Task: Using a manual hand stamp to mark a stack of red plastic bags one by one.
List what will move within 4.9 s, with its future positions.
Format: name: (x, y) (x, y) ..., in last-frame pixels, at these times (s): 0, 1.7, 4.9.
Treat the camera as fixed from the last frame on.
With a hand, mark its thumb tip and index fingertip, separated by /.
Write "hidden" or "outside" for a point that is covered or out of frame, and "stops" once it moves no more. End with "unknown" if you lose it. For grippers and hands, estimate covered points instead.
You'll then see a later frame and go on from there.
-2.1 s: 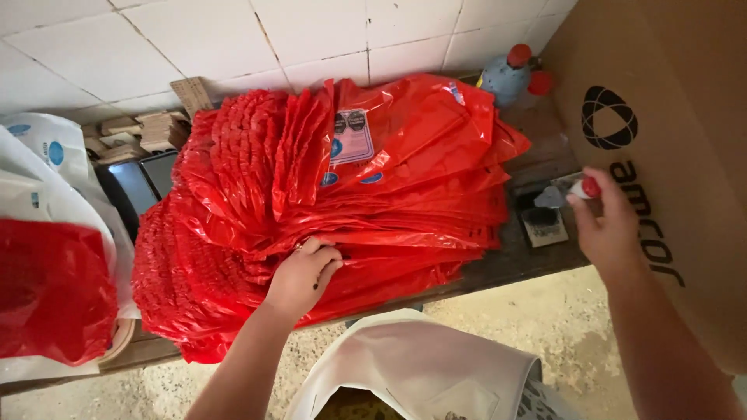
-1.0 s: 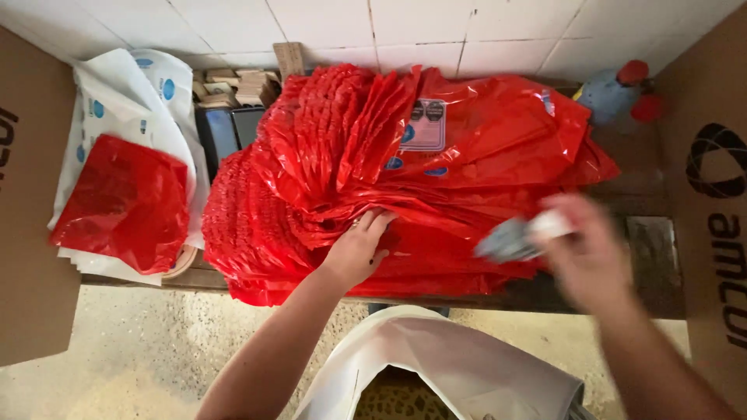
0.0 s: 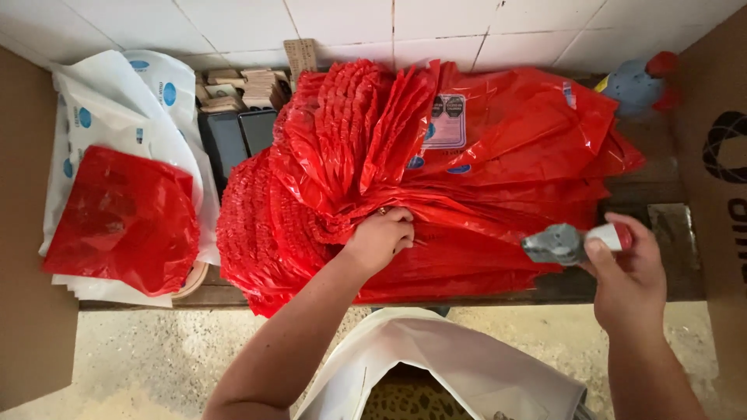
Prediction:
hand stamp with red and white handle: (577, 243) (464, 243) hidden
left hand: (409, 239)/(408, 241) (432, 270)/(442, 253) (603, 112)/(600, 91)
right hand: (591, 242)/(607, 218) outside (547, 73)/(560, 74)

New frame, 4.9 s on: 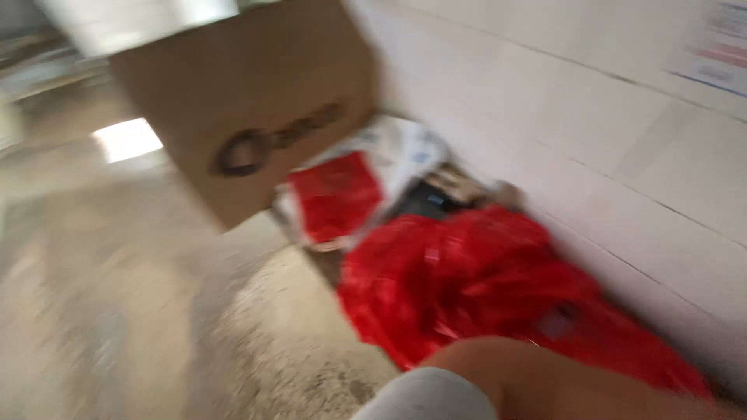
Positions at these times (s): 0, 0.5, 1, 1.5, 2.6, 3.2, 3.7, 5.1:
right hand: (690, 357)/(709, 374) outside outside outside outside outside outside outside

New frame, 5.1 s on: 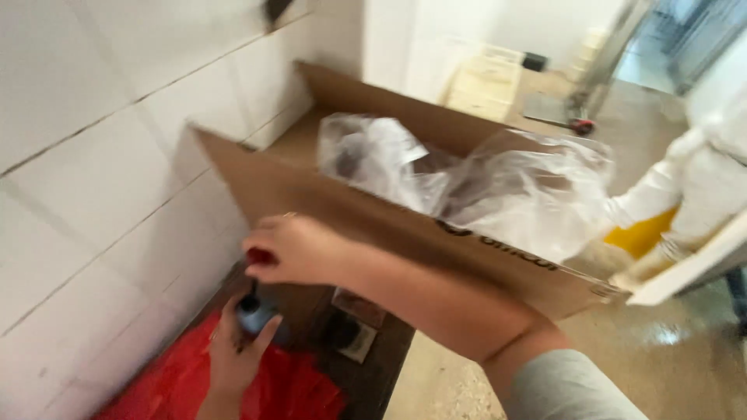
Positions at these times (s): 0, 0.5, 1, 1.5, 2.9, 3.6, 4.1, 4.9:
red bottle cap with applicator stick: (259, 257) (263, 254) (267, 248) (244, 269) (254, 256) (344, 269) (352, 295) (350, 301)
left hand: (275, 321)/(245, 294) (280, 314)/(244, 294) (278, 319)/(239, 295) (278, 319)/(245, 292) (271, 319)/(245, 296) (276, 318)/(245, 294) (238, 418)/(184, 397) outside
right hand: (250, 272)/(252, 259) (257, 265)/(259, 256) (259, 264)/(249, 244) (243, 279)/(230, 265) (252, 270)/(246, 257) (345, 281)/(335, 266) (352, 310)/(345, 293) (351, 314)/(341, 297)

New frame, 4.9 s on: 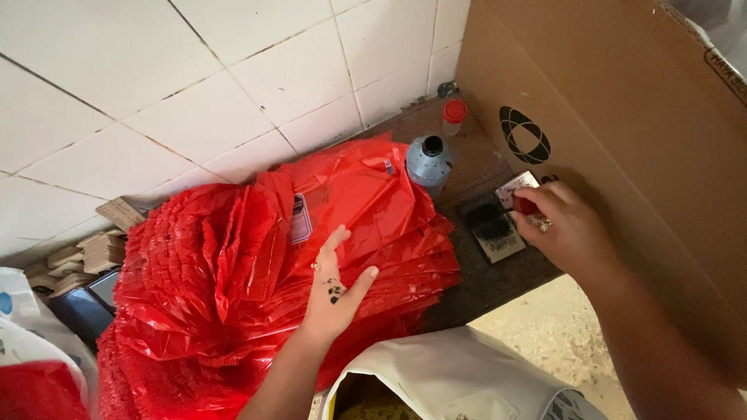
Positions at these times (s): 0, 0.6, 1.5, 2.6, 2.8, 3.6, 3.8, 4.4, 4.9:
hand stamp with red and white handle: hidden hidden hidden hidden hidden (322, 337) (322, 337) (318, 320) (405, 322)
stack of red plastic bags: (274, 278) (274, 278) (274, 278) (274, 278) (274, 278) (274, 278) (274, 278) (260, 291) (270, 288)
red bottle cap with applicator stick: (525, 204) (529, 201) (458, 118) (440, 141) (439, 137) stops
left hand: (372, 269)/(343, 229) (373, 271)/(346, 231) (449, 225)/(448, 163) (439, 215)/(445, 169) (441, 214)/(447, 167) (294, 385)/(298, 375) (308, 394)/(312, 382) (283, 362)/(264, 321) (301, 343)/(312, 309)
right hand: (518, 218)/(519, 196) (521, 213)/(524, 194) (452, 130)/(448, 108) (421, 154)/(437, 145) (413, 152)/(446, 148) (372, 345)/(355, 330) (356, 334)/(346, 319) (342, 321)/(331, 301) (413, 330)/(424, 311)

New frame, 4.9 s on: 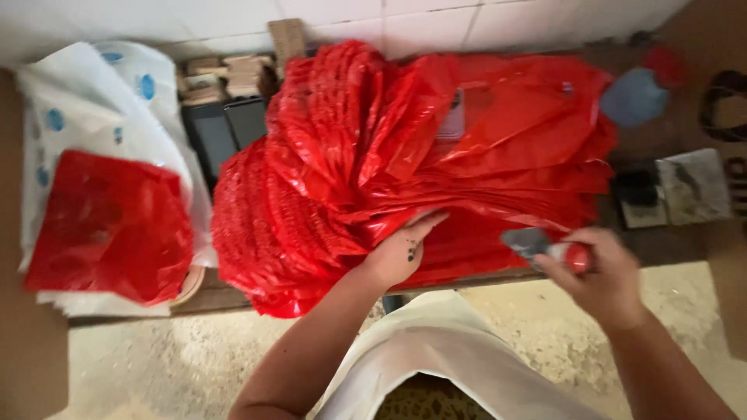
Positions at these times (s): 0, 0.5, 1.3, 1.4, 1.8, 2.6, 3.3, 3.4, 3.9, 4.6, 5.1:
hand stamp with red and white handle: (549, 249) (729, 180) (683, 165) (679, 167) (683, 185) (471, 218) (572, 228) (570, 239) (530, 252) (481, 215) (508, 249)
stack of red plastic bags: (403, 177) (409, 188) (417, 184) (418, 185) (413, 185) (414, 173) (409, 175) stops
left hand: (418, 238)/(445, 209) (446, 242)/(446, 211) (446, 246)/(446, 211) (447, 245)/(447, 209) (440, 248)/(435, 216) (435, 237)/(456, 186) (420, 243)/(424, 238) (421, 233)/(420, 238) (427, 222)/(423, 229) (421, 247)/(430, 240) (426, 224)/(422, 228)
right hand: (542, 261)/(565, 246) (722, 195)/outside (678, 173)/(691, 152) (673, 173)/(686, 155) (675, 193)/(700, 167) (464, 229)/(473, 202) (583, 234)/(606, 205) (582, 245)/(603, 219) (536, 263)/(554, 232) (482, 225)/(498, 194) (510, 257)/(528, 225)

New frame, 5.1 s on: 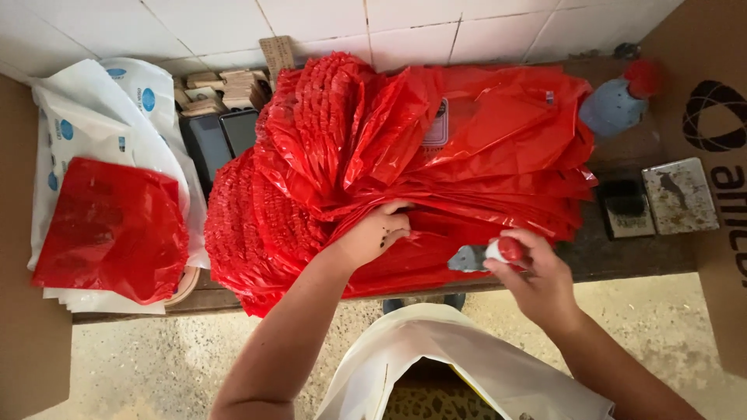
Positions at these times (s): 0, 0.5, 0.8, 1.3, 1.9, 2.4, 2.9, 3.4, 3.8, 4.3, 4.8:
hand stamp with red and white handle: (486, 254) (440, 231) (474, 203) (440, 228) (449, 237) (489, 196) (440, 217) (453, 237) (444, 205) (457, 235) (453, 230)
left hand: (410, 229)/(406, 234) (415, 238)/(412, 235) (412, 238)/(408, 237) (408, 241)/(411, 234) (408, 221)/(403, 217) (410, 234)/(407, 230) (403, 254)/(405, 245) (400, 220)/(403, 217) (402, 254)/(401, 239) (411, 217)/(399, 218) (405, 204)/(396, 199)
right hand: (489, 263)/(507, 232) (434, 241)/(443, 217) (484, 209)/(502, 176) (437, 236)/(443, 212) (444, 247)/(454, 219) (496, 201)/(515, 169) (434, 222)/(440, 194) (456, 253)/(463, 226) (443, 206)/(451, 179) (453, 246)/(462, 218) (450, 241)/(461, 215)

